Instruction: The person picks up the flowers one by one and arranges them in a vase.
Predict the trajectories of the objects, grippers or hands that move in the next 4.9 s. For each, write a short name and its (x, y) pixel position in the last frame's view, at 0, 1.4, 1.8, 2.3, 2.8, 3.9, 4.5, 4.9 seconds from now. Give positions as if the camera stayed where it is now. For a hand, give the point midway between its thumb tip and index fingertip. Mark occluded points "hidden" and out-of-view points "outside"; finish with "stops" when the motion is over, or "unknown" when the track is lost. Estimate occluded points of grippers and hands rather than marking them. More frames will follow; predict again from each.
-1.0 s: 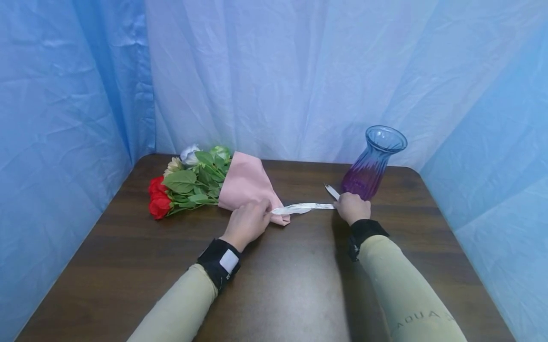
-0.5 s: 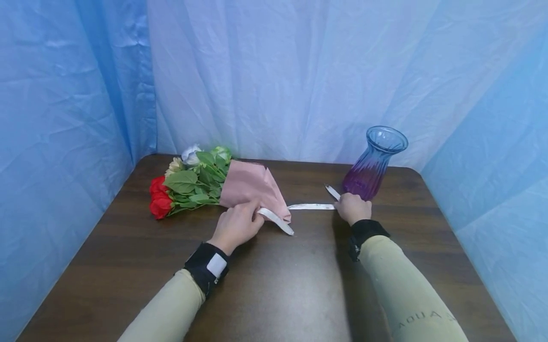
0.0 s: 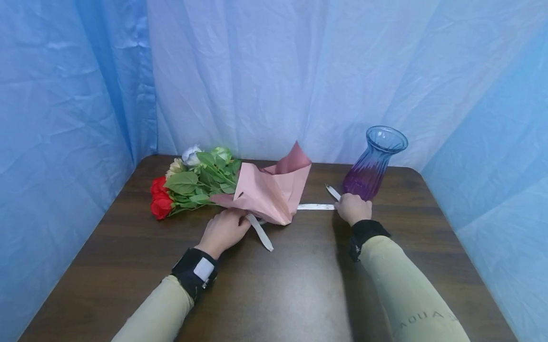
pink wrapping paper: (267, 190) (270, 192) (273, 193) (269, 209) (272, 210) (279, 230) stops
white ribbon: (299, 207) (247, 291) stops
left hand: (245, 219) (230, 224) (222, 221) (214, 212) (233, 230) unknown
right hand: (335, 206) (301, 178) (308, 181) (319, 192) (332, 207) (327, 235) stops

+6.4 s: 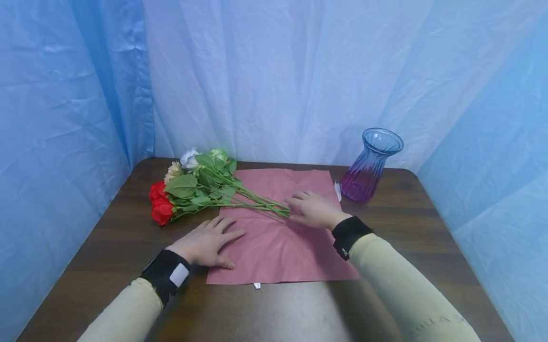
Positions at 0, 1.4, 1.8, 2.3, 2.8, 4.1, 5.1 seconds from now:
white rose: (189, 159) (189, 159) (191, 159) (195, 159) (209, 158) (230, 166) (224, 162)
right hand: (285, 209) (278, 205) (280, 204) (285, 207) (292, 207) (278, 203) (277, 197)

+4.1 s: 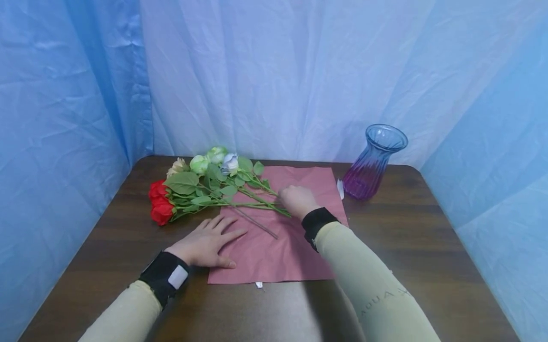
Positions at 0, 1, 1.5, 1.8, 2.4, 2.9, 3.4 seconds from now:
white rose: (230, 164) (225, 160) (230, 179) (228, 185) (227, 163) (228, 153) (248, 131)
right hand: (279, 201) (279, 196) (301, 186) (305, 185) (313, 162) (318, 145) (334, 129)

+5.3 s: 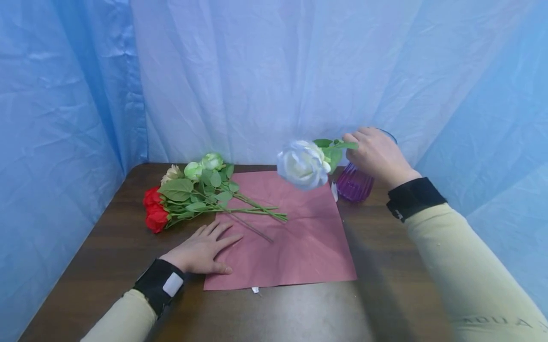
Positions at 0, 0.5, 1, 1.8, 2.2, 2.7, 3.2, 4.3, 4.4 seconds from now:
white rose: (304, 164) (362, 172) (460, 178) (517, 142) (477, 129) (465, 133) (488, 122) (428, 99) (427, 97)
right hand: (348, 146) (360, 153) (373, 157) (390, 146) (380, 147) (385, 143) (391, 136) (383, 123) (374, 124)

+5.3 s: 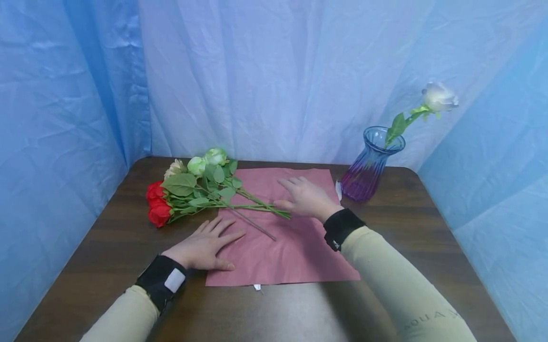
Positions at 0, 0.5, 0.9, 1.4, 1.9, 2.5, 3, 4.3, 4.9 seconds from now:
large red rose: (159, 214) (159, 214) (159, 214) (166, 209) (184, 198) (206, 201) (211, 208) (211, 209) (207, 207)
bunch of mixed flowers: (200, 185) (200, 185) (200, 185) (205, 186) (220, 185) (240, 187) stops
right hand: (275, 191) (263, 204) (261, 211) (271, 215) (287, 213) (308, 215) (313, 220) (272, 211) (271, 203)

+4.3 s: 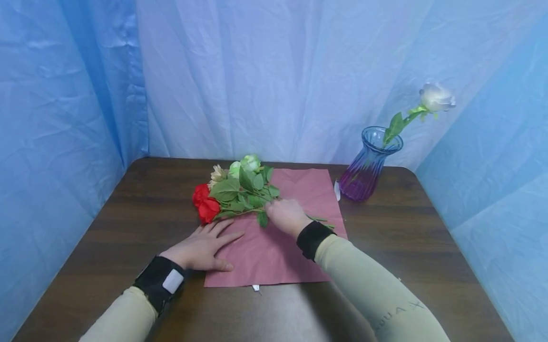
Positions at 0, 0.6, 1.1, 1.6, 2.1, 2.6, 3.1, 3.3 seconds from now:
large red rose: (209, 210) (205, 208) (200, 191) (202, 179) (201, 163) (216, 157) (251, 134) (262, 125)
right hand: (270, 211) (269, 203) (277, 181) (283, 170) (289, 164) (303, 146) (329, 131) (337, 129)

